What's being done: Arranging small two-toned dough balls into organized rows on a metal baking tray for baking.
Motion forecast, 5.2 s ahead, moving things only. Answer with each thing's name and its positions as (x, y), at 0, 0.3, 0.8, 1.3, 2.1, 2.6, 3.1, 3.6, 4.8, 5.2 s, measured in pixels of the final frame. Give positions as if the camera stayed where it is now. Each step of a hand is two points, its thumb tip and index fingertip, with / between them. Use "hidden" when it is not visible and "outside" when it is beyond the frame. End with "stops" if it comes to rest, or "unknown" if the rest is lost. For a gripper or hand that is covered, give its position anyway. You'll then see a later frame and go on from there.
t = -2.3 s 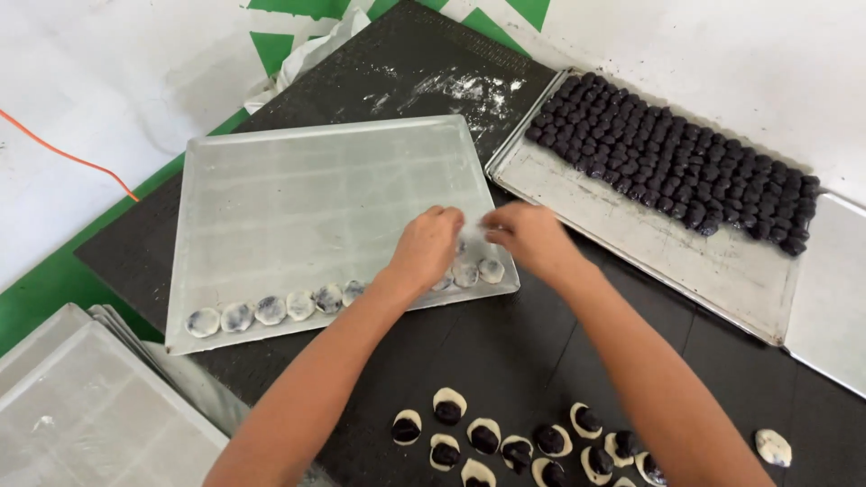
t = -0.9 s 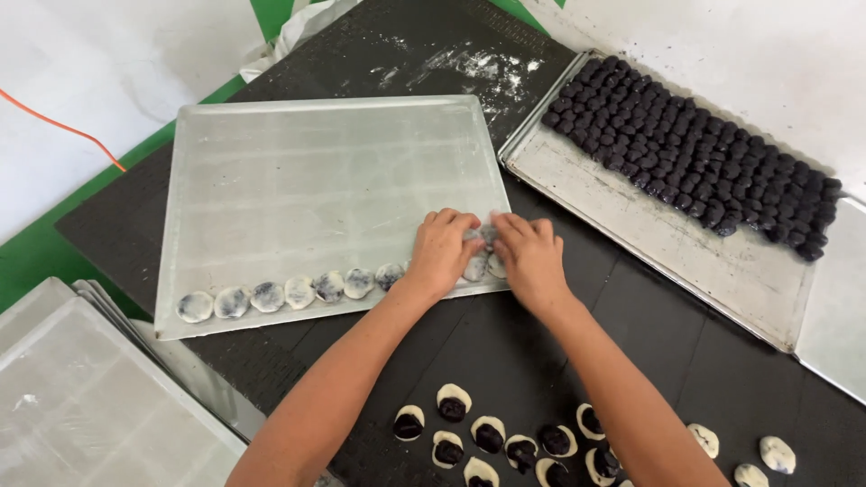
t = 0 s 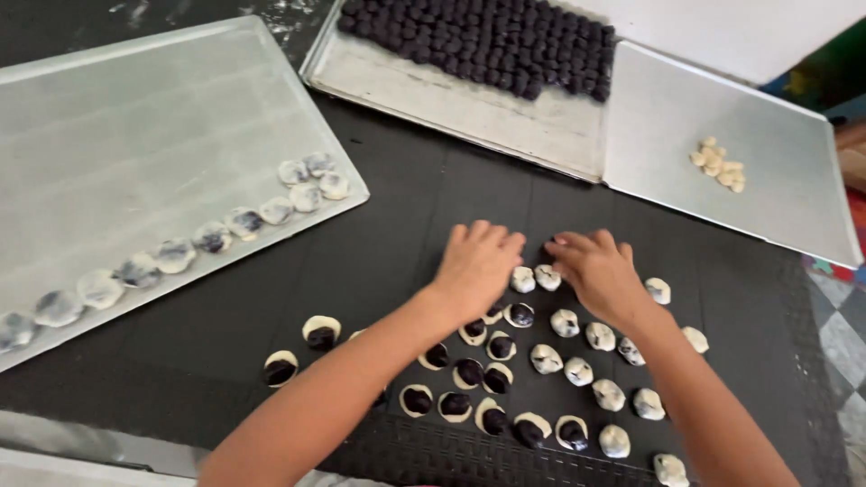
two-toned dough ball: (548, 276) (542, 274) (259, 180) (267, 187) (234, 193) (251, 190) (268, 187) stops
two-toned dough ball: (522, 279) (523, 287) (215, 187) (226, 196) (228, 194) (229, 194) (235, 195) stops
two-toned dough ball: hidden hidden hidden hidden hidden hidden hidden hidden (322, 245) (195, 207)
left hand: (520, 261)/(517, 248) (516, 287)/(510, 273) (199, 179)/(195, 178) (215, 199)/(209, 189) (229, 202)/(225, 184) (227, 197)/(219, 175) (170, 195)/(166, 161) (400, 254)/(407, 237) (238, 236)/(242, 233) (140, 221)/(137, 212)
right hand: (555, 272)/(551, 251) (542, 275)/(551, 265) (258, 169)/(256, 166) (246, 177)/(245, 169) (266, 212)/(281, 154) (224, 245)/(228, 176) (185, 263)/(191, 192) (447, 213)/(429, 196) (330, 248)/(323, 232) (181, 202)/(179, 194)

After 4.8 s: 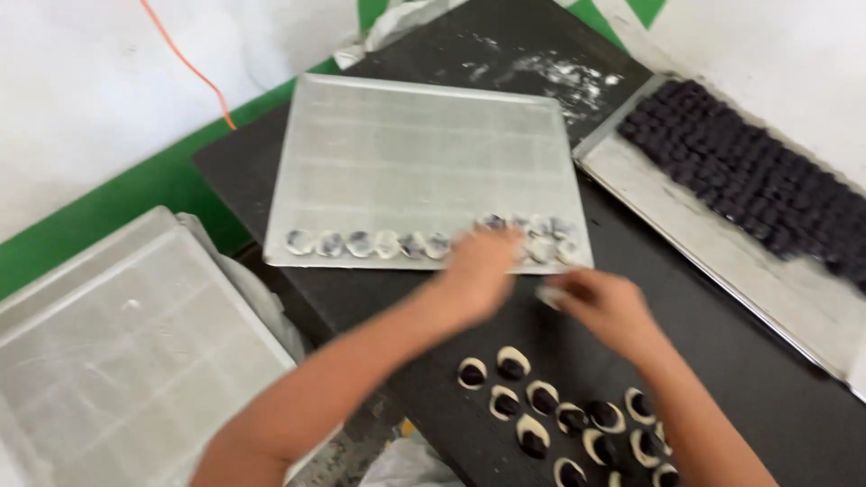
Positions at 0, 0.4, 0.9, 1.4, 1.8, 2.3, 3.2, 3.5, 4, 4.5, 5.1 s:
two-toned dough ball: (551, 294) (462, 217) (464, 221) stops
two-toned dough ball: hidden hidden hidden hidden outside (834, 441) (398, 217) (406, 217) hidden hidden hidden
two-toned dough ball: hidden hidden hidden hidden hidden outside (379, 219) (377, 218) (391, 216) hidden hidden
left hand: (511, 257)/(513, 257) (433, 211)/(432, 204) (444, 223)/(443, 210) (476, 197)/(485, 166) (790, 476)/(777, 458) outside (385, 214)/(384, 212) (385, 210)/(380, 203) (395, 221)/(396, 212) (391, 199)/(399, 175) outside
right hand: (562, 300)/(559, 284) (459, 210)/(458, 204) (429, 257)/(455, 210) (436, 259)/(464, 215) outside (835, 427)/(842, 421) (406, 209)/(404, 202) (405, 209)/(412, 200) (389, 241)/(401, 201) (357, 262)/(386, 213) outside

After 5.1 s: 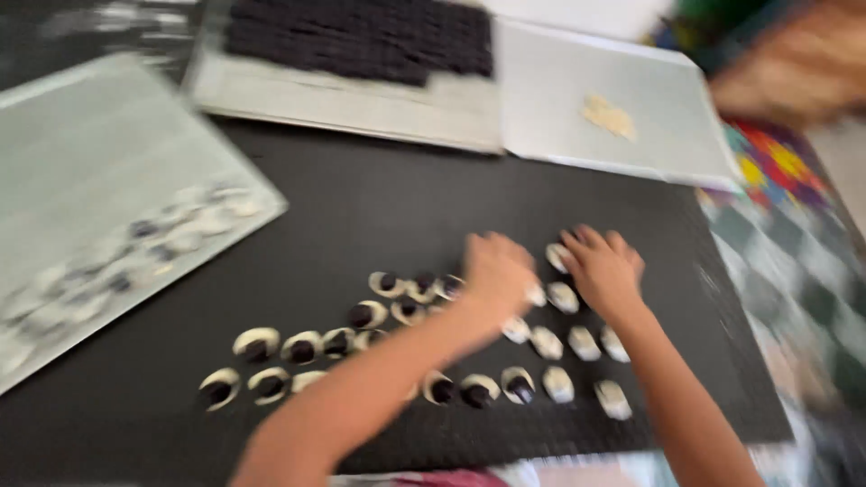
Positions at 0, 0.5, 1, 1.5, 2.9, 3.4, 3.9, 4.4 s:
two-toned dough ball: (559, 257) (361, 242) outside outside hidden hidden outside outside
two-toned dough ball: (533, 294) (248, 337) outside outside hidden hidden outside outside
two-toned dough ball: hidden hidden hidden hidden hidden hidden (26, 376) outside
left hand: (521, 268)/(518, 258) (332, 308)/(356, 282) outside outside (41, 365)/(37, 331) (375, 339)/(384, 316) outside outside
right hand: (565, 255)/(563, 236) (363, 257)/(352, 234) outside outside (157, 378)/(121, 323) (624, 267)/(608, 247) (29, 381)/(5, 372) outside

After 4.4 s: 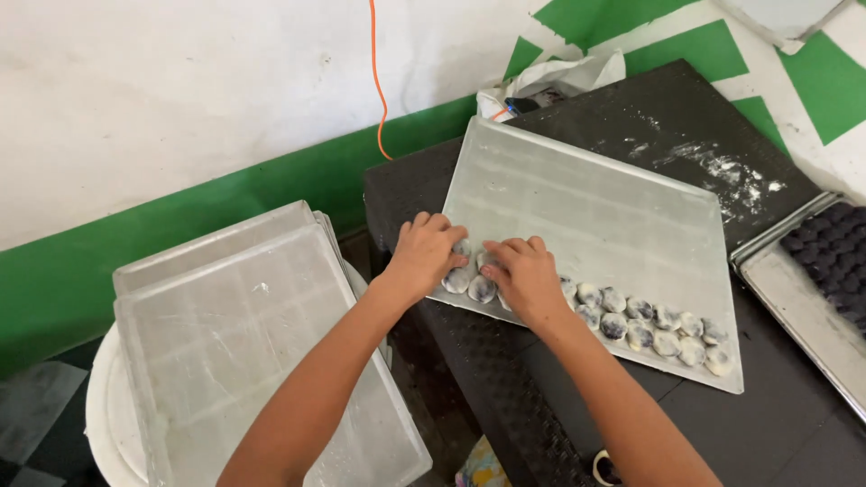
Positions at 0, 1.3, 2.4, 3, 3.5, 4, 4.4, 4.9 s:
two-toned dough ball: outside outside (756, 307) (702, 292) stops
left hand: (465, 263)/(464, 236) outside (710, 288)/(707, 282) (680, 285)/(686, 276) (447, 255)/(443, 230) (446, 249)/(440, 219) (441, 249)/(437, 219) (437, 251)/(435, 221)
right hand: (486, 268)/(485, 248) outside (750, 324)/(749, 307) (668, 357)/(706, 313) (614, 346)/(654, 300) (563, 331)/(603, 286) (524, 328)/(566, 277) (483, 324)/(526, 267)

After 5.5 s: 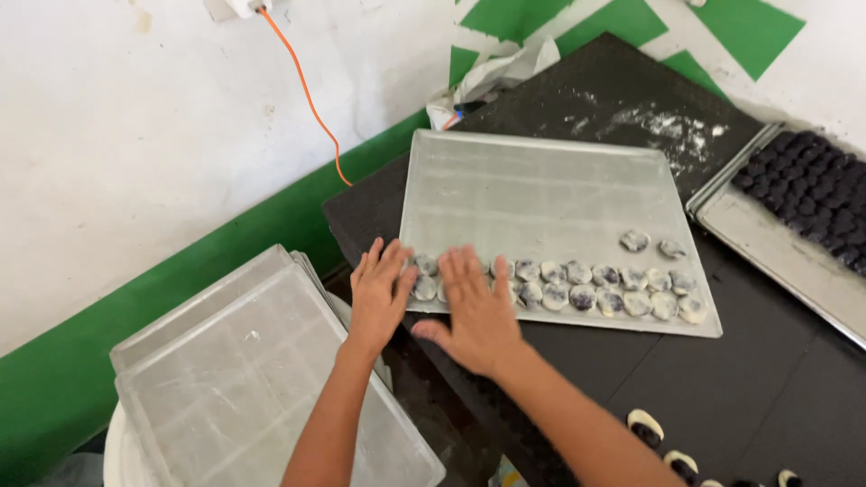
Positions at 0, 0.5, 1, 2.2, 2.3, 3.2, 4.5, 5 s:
two-toned dough ball: (671, 249) (671, 249) (671, 244) (677, 256) (676, 255) (655, 271) stops
two-toned dough ball: (633, 241) (633, 241) (646, 238) (664, 255) (662, 255) (638, 270) stops
left hand: (415, 267)/(410, 246) (413, 237)/(419, 218) (649, 232)/(648, 221) (675, 259)/(666, 247) (674, 257)/(666, 245) (591, 226)/(591, 213) (775, 365)/(795, 341) outside
right hand: (413, 327)/(448, 260) (424, 305)/(435, 253) (668, 244)/(667, 237) (689, 254)/(682, 245) (686, 256)/(682, 243) (700, 287)/(700, 275) (757, 354)/(768, 310) outside

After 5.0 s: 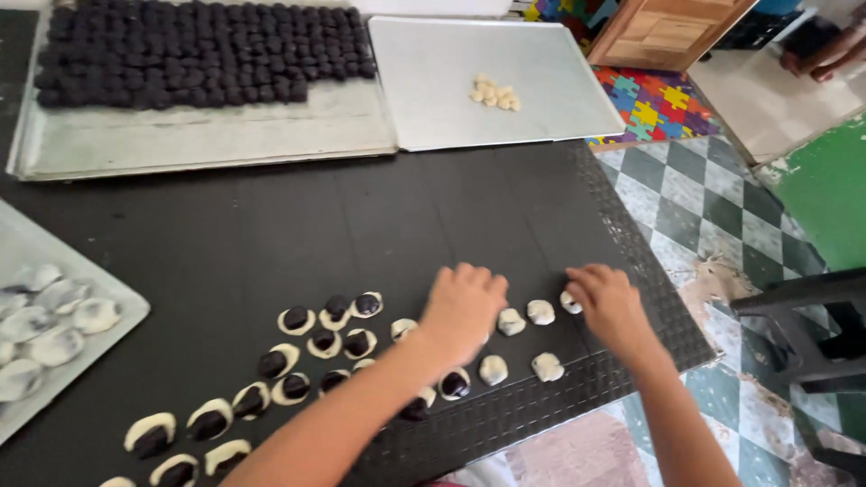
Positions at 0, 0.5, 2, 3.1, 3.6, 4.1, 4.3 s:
two-toned dough ball: (572, 300) (442, 266) outside (15, 273) stops
two-toned dough ball: (541, 311) (541, 311) (541, 311) (541, 311) (499, 302) outside outside
two-toned dough ball: (510, 321) (510, 321) (510, 321) (510, 321) (213, 302) outside outside
left hand: (499, 300)/(495, 290) (423, 332)/(422, 310) outside (433, 289)/(433, 285) (456, 359)/(456, 332) outside outside
right hand: (567, 283)/(570, 272) (458, 265)/(457, 252) outside (493, 274)/(484, 256) (491, 304)/(500, 303) outside outside

